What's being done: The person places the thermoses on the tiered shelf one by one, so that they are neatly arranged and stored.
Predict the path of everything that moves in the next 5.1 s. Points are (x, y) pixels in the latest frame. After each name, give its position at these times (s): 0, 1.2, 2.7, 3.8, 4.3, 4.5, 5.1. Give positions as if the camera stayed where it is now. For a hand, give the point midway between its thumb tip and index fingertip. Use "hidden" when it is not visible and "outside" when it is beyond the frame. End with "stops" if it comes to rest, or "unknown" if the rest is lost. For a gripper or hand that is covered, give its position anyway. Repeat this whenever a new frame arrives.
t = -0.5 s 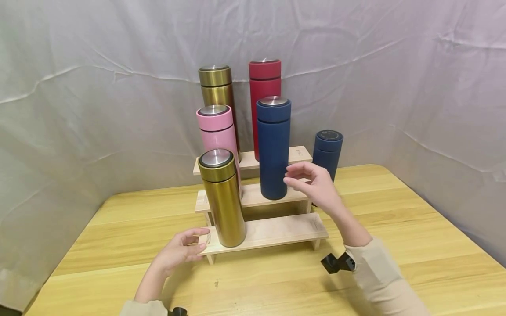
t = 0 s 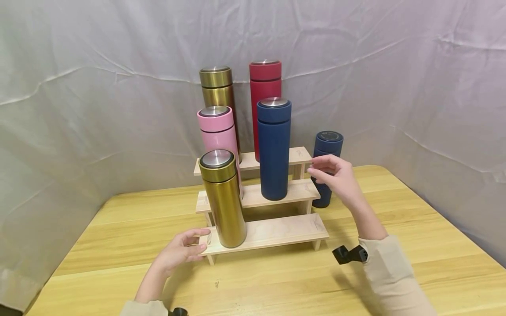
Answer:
dark blue thermos with black lid top: (325, 168) (325, 168) (326, 168) (329, 170) (334, 170) (339, 166) (346, 161)
right hand: (312, 166) (339, 158) (332, 166) (333, 168) (338, 166) (342, 161) (349, 155)

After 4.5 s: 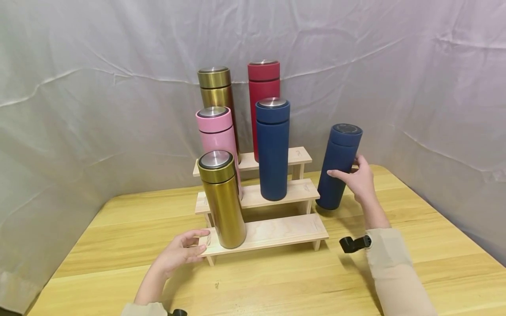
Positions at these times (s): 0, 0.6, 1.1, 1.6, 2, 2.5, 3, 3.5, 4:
dark blue thermos with black lid top: (338, 166) (345, 161) (345, 161) (345, 163) (332, 169) (309, 179) (292, 188) (286, 192) (283, 191)
right hand: (341, 161) (348, 155) (349, 156) (347, 158) (334, 162) (310, 172) (293, 182) (287, 187) (285, 188)

